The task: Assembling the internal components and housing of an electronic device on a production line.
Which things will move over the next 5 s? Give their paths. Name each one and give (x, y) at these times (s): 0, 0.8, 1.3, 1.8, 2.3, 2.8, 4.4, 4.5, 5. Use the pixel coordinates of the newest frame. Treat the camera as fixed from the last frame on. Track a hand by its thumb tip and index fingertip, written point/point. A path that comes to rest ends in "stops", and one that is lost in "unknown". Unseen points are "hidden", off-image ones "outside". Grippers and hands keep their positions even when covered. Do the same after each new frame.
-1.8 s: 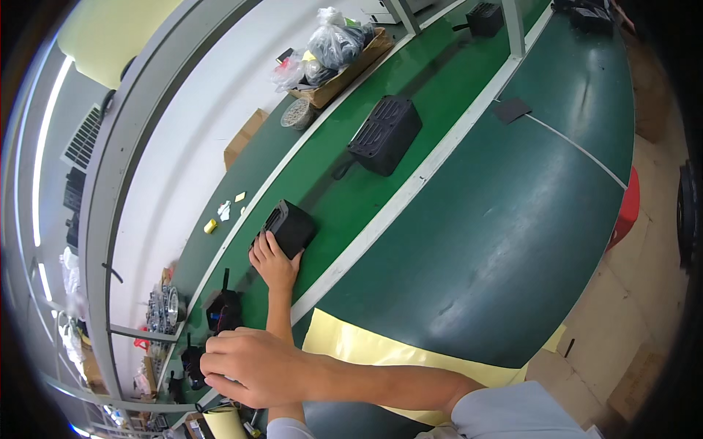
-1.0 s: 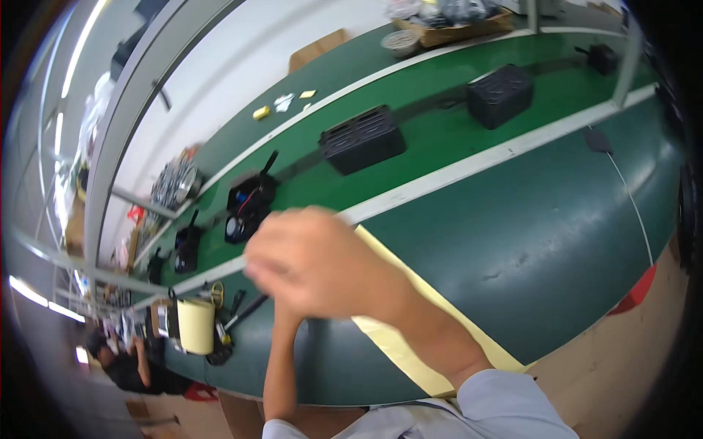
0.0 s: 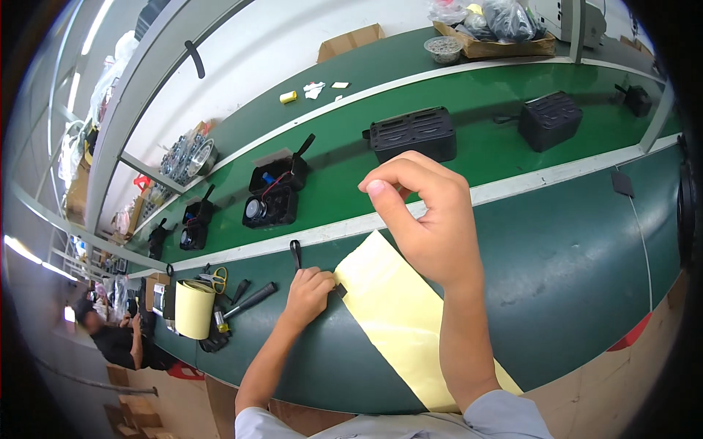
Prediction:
black housing front half with speaker driver: (270, 209) (270, 209) (284, 200) (288, 200) (264, 296) (271, 310) (278, 293) stops
black housing back half with solar panel and battery: (278, 175) (278, 175) (278, 175) (258, 176) (257, 317) (290, 316) (324, 298) stops
left hand: (328, 286)/(329, 283) (250, 205)/(252, 204) (269, 194)/(270, 181) (268, 207)/(260, 204) (283, 305)/(279, 317) (325, 339)/(318, 324) (293, 273)/(293, 270) stops
right hand: (376, 186)/(374, 186) (375, 183)/(373, 181) (369, 184)/(366, 181) (336, 218)/(339, 212) (286, 265)/(279, 282) (310, 254)/(310, 264) (306, 255)/(322, 223) stops

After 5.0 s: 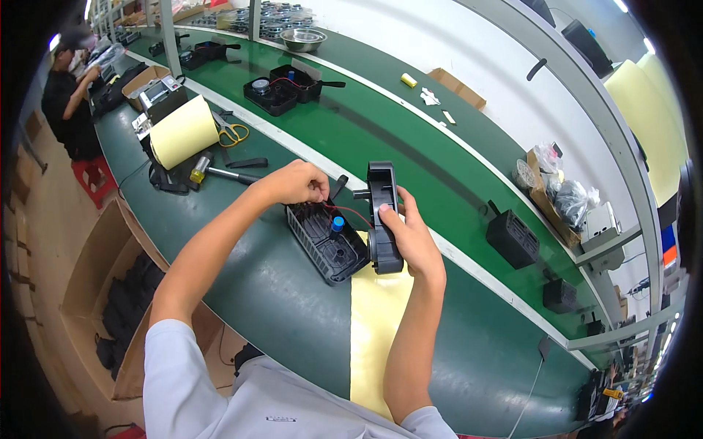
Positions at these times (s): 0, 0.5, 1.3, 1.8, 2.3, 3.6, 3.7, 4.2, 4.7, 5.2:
black housing front half with speaker driver: (383, 217) (383, 217) (382, 216) (378, 217) (374, 214) (345, 218) (340, 219) (330, 217) stops
left hand: (316, 199)/(320, 196) (313, 204)/(313, 199) (319, 197)/(317, 194) (311, 216)/(319, 204) (308, 213)/(320, 203) (298, 201)/(305, 196) (293, 206)/(296, 198) (305, 215)/(289, 195) (305, 217)/(290, 197) (285, 214)/(282, 198)
right hand: (381, 203)/(396, 190) (381, 203)/(395, 190) (380, 203)/(396, 191) (376, 205)/(392, 191) (369, 205)/(385, 185) (335, 222)/(353, 192) (329, 228)/(348, 195) (321, 241)/(335, 202) (318, 241)/(332, 201) (319, 250)/(328, 205)

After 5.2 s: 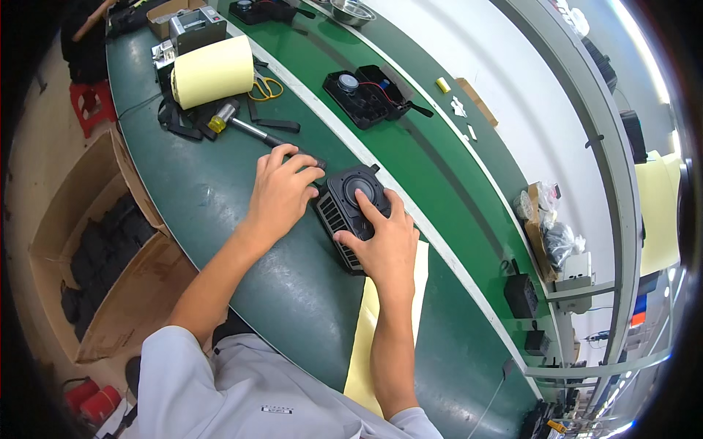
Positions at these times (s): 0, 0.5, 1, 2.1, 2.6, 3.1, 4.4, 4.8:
black housing front half with speaker driver: (360, 203) (357, 203) (350, 203) (365, 239) (478, 204) (466, 212) (528, 322) (528, 322)
black housing back half with solar panel and battery: (339, 227) (333, 221) (330, 219) (365, 272) (489, 205) (478, 208) (534, 316) (534, 316)
long yellow backing paper strip: (365, 340) (365, 340) (365, 340) (365, 340) (365, 340) (365, 340) (371, 340) (502, 332)
left hand: (314, 192)/(316, 175) (310, 189)/(312, 184) (374, 171)/(362, 175) (322, 244)/(348, 191) (445, 193)/(486, 181) (464, 230)/(492, 225) (405, 256)/(402, 242) (537, 244)/(532, 237)
right hand: (342, 238)/(363, 194) (328, 241)/(356, 187) (333, 234)/(356, 187) (361, 242)/(375, 201) (506, 250)/(526, 233) (513, 253)/(520, 247) (465, 327)/(486, 307) (375, 428)/(406, 408)

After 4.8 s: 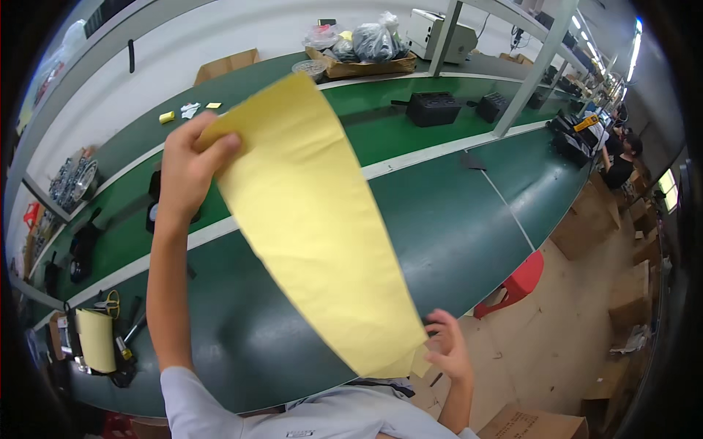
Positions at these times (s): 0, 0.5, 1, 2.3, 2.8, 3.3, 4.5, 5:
long yellow backing paper strip: (319, 230) (272, 289) (399, 277) (263, 351) (272, 385) (321, 356) (248, 112) hidden
left hand: (233, 142)/(228, 144) (75, 131)/(75, 120) (103, 145)/(111, 140) unknown
right hand: (418, 364)/(426, 316) (409, 376)/(407, 355) (538, 325)/(540, 323) (418, 343)/(404, 337) (496, 300)/(492, 283) (568, 225)/(571, 210) (453, 56)/(454, 54) (477, 85)/(478, 84)

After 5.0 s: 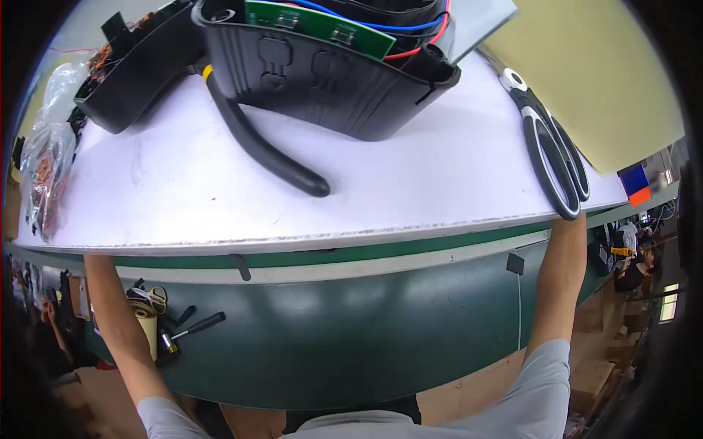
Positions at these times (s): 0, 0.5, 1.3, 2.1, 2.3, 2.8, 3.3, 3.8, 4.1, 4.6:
long yellow backing paper strip: hidden hidden (486, 197) (494, 180) (509, 207) (525, 226) hidden hidden hidden hidden
left hand: (82, 201)/(84, 194) (98, 209)/(98, 204) (424, 247)/(424, 242) (446, 162)/(442, 147) (425, 158)/(415, 146) (419, 160)/(415, 152) (411, 165)/(413, 158) (406, 159)/(406, 152) (406, 159)/(408, 152) (411, 180)/(402, 174)
right hand: (561, 204)/(562, 201) (538, 226)/(538, 223) (466, 165)/(468, 162) (519, 201)/(531, 201) (517, 232)/(540, 226) (530, 221)/(546, 242) (554, 173)/(565, 184) (507, 156)/(521, 149) (476, 159)/(485, 149) (502, 176)/(505, 171)

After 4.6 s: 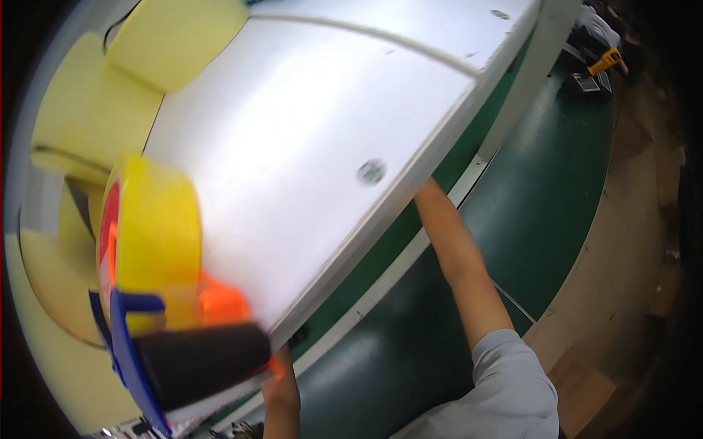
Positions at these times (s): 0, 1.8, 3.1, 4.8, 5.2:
roll of yellow-backed black foam: outside outside (250, 427) (411, 329) (465, 264)
left hand: (286, 266)/(284, 260) (307, 425)/(296, 425) outside (396, 385)/(394, 367) (371, 374)/(357, 357)
right hand: (374, 150)/(377, 137) (229, 325)/(221, 317) (314, 427)/(311, 421) (411, 372)/(407, 337) (486, 275)/(500, 247)

